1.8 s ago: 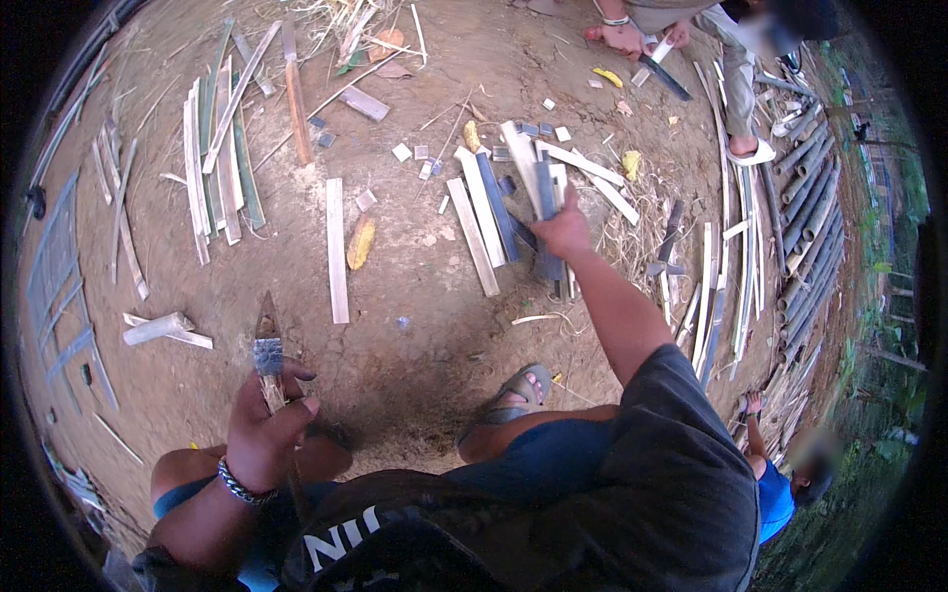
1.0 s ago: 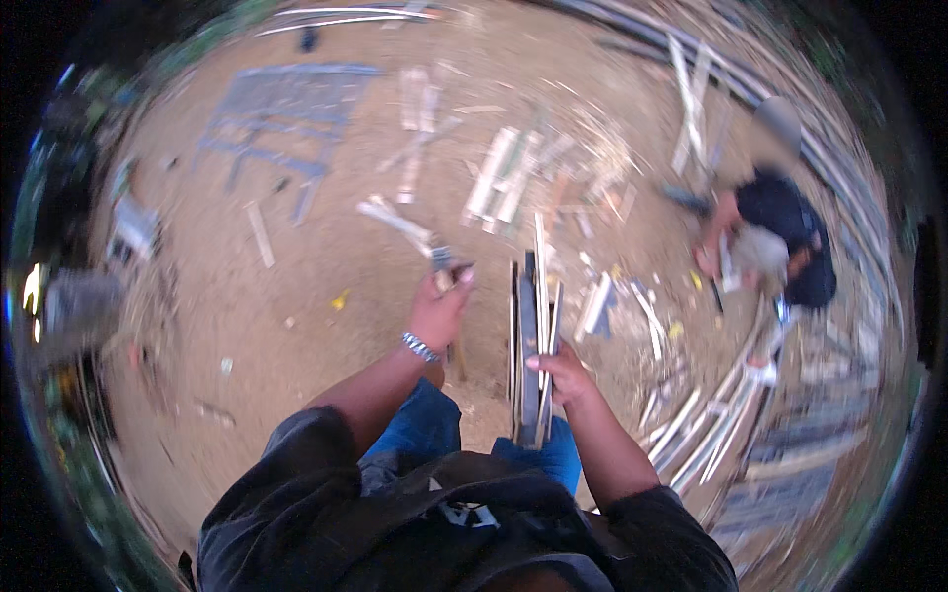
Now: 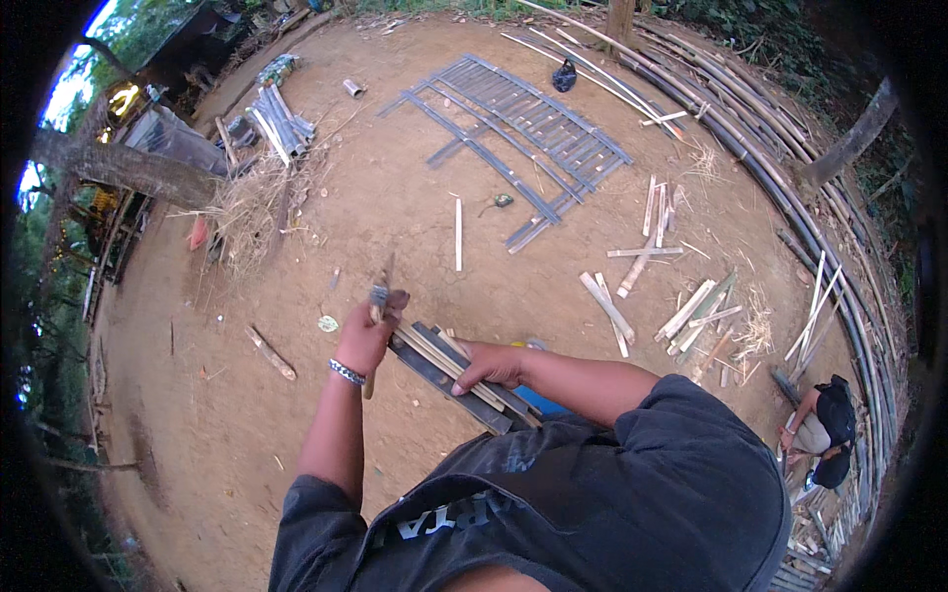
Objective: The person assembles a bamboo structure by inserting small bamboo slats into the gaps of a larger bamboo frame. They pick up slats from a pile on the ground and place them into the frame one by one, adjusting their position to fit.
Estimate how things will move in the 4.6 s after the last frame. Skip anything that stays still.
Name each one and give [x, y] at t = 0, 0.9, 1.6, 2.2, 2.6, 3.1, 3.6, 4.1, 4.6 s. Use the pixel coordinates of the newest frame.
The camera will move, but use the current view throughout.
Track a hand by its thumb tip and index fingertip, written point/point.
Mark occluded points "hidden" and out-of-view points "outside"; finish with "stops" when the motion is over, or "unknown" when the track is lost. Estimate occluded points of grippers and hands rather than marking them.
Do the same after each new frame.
hatchet with wooden handle: [378, 318] [301, 149] [271, 168] [291, 96] [354, 85] [382, 94] [383, 85] stops
bundle of short bamboo slats: [462, 377] [372, 158] [460, 163] [387, 74] [392, 103] [398, 117] stops
short bamboo slat: hidden hidden hidden hidden hidden hidden [406, 130] [419, 97] [427, 98]
left hand: [396, 313]/[401, 297] [310, 145]/[312, 139] [282, 166]/[279, 166] [298, 94]/[294, 94] [360, 86]/[358, 86] [385, 94]/[384, 88] [404, 101]/[412, 95] stops
right hand: [457, 394]/[432, 358] [362, 160]/[362, 156] [458, 173]/[490, 159] [385, 81]/[402, 71] [389, 107]/[408, 103] [398, 122]/[415, 121] [406, 129]/[410, 130] [418, 94]/[422, 97] [429, 92]/[435, 94]

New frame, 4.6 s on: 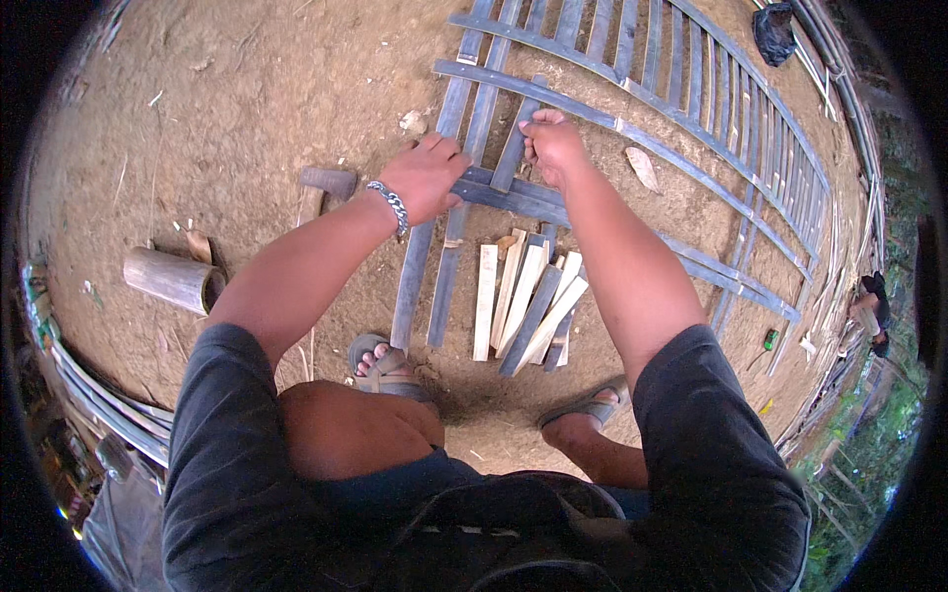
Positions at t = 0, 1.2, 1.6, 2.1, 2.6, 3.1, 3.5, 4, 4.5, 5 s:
short bamboo slat: [514, 144] [499, 130] stops
left hand: [453, 198]/[464, 164] [449, 200]/[462, 164] [461, 210]/[468, 167] [476, 219]/[488, 172] stops
right hand: [517, 122]/[528, 115] [498, 133]/[504, 132] [491, 141]/[506, 136] [508, 97]/[515, 77] [509, 109]/[517, 89] [510, 108]/[517, 87] [509, 107]/[517, 88] [508, 109]/[517, 88] [508, 96]/[518, 87] [542, 62]/[559, 42]

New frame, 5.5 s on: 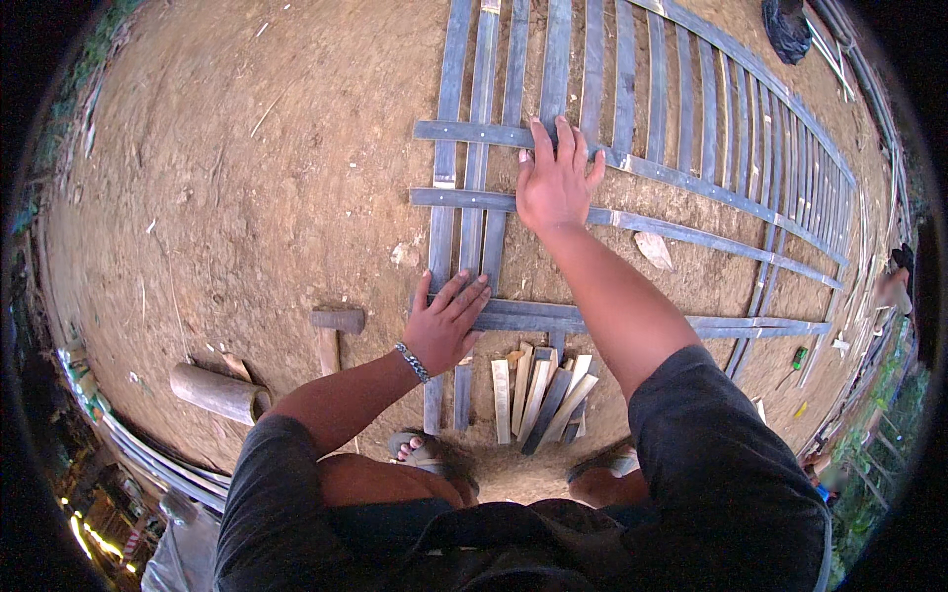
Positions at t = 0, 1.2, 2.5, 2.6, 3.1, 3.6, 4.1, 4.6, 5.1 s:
short bamboo slat: [569, 408] [569, 408] [566, 407] [564, 406] [568, 402] [571, 368] [544, 357] [531, 318] [528, 245]
left hand: [478, 335]/[486, 292] [475, 326]/[481, 275] [439, 317]/[430, 265] [436, 318]/[426, 265] [428, 325]/[415, 274] [526, 370]/[520, 340] [521, 358]/[535, 359] [523, 346]/[525, 342] [500, 357]/[491, 340]
right hand: [530, 158]/[540, 122] [539, 143]/[559, 110] [560, 390]/[600, 354] [558, 391]/[599, 354] [567, 382]/[604, 350] [573, 331]/[579, 293] [543, 343]/[541, 302] [529, 312]/[539, 284] [526, 253]/[535, 224]

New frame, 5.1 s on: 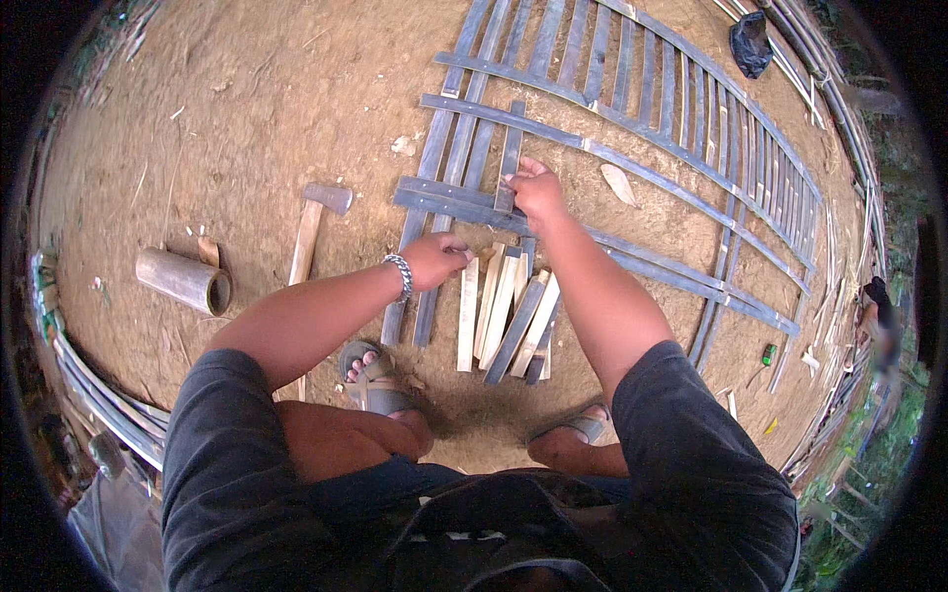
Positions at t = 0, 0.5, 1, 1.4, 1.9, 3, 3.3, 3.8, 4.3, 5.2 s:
left hand: [472, 258]/[464, 253] [453, 263]/[441, 255] [443, 265]/[432, 255] [439, 264]/[427, 260] [437, 264]/[427, 259] [464, 216]/[473, 166] [461, 223]/[474, 171] [458, 223]/[474, 172] unknown
right hand: [506, 177]/[516, 160] [504, 178]/[510, 172] [498, 169]/[531, 138] [498, 173]/[526, 141] [503, 172]/[528, 141] [496, 190]/[515, 161] stops

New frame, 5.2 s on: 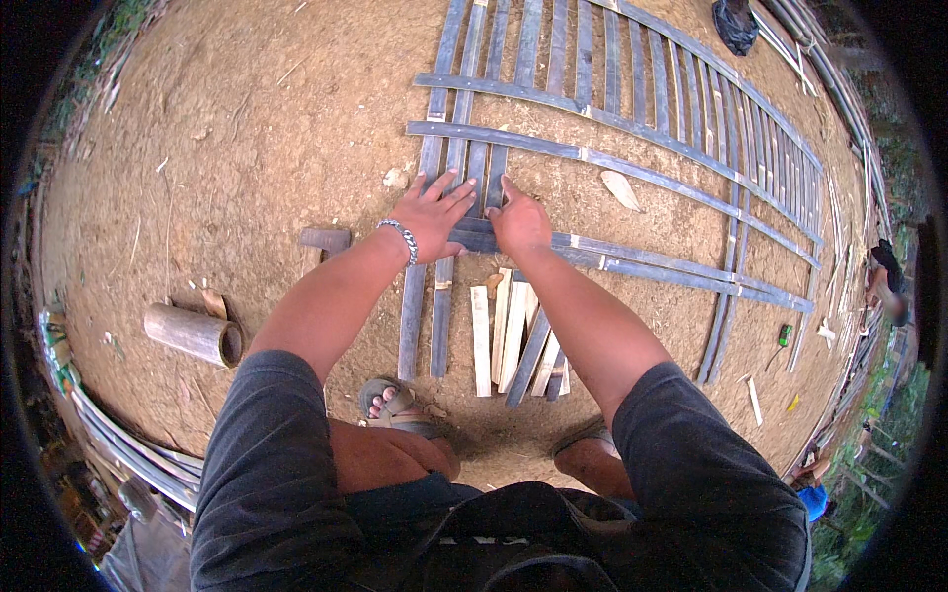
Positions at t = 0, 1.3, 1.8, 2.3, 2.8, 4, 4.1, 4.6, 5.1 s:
short bamboo slat with pale edge: hidden [563, 337] [568, 279] [535, 216] [528, 265] [559, 204] [548, 213] [599, 205] [560, 196]
right hand: [492, 213]/[509, 182] [557, 356]/[564, 342] [570, 293]/[566, 282] [540, 216]/[543, 204] [567, 284]/[546, 252] [569, 197]/[566, 194] [556, 202]/[552, 199] [603, 204]/[607, 198] [564, 193]/[580, 192]

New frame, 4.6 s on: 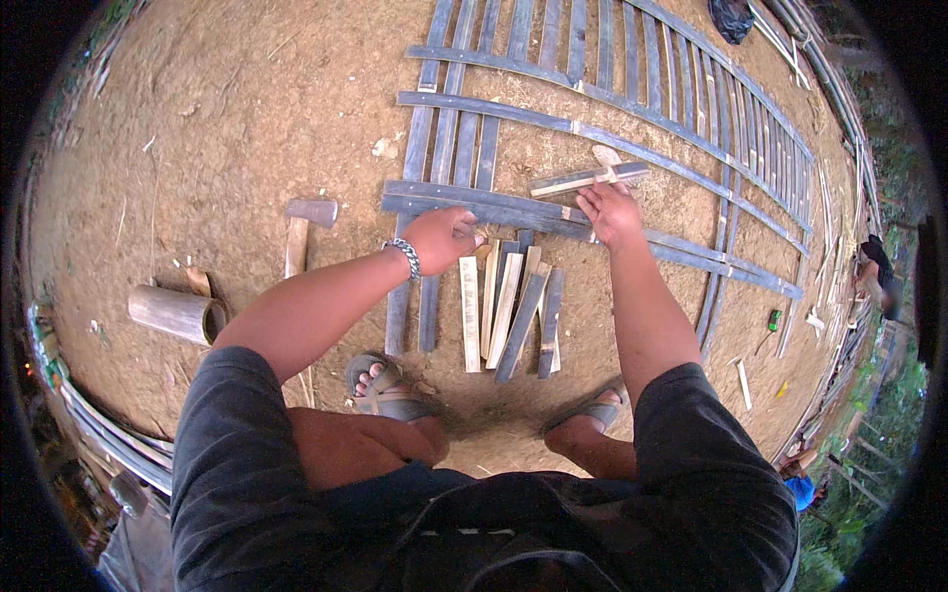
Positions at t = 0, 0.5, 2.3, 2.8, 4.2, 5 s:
short bamboo slat with pale edge: [590, 179] [550, 169] [509, 157] stops
short dark bamboo slat: [550, 321] [550, 321] [550, 321] [558, 325] [524, 287] [569, 168]
left hand: [482, 241]/[470, 221] [476, 234]/[466, 217] [461, 290]/[478, 263] [465, 272]/[475, 247] [478, 273]/[471, 268] [466, 253]/[452, 235]
right hand: [593, 178]/[597, 173] [554, 166]/[570, 167] [546, 319]/[565, 290] [548, 330]/[558, 324] [535, 300]/[537, 284] [559, 161]/[553, 153]

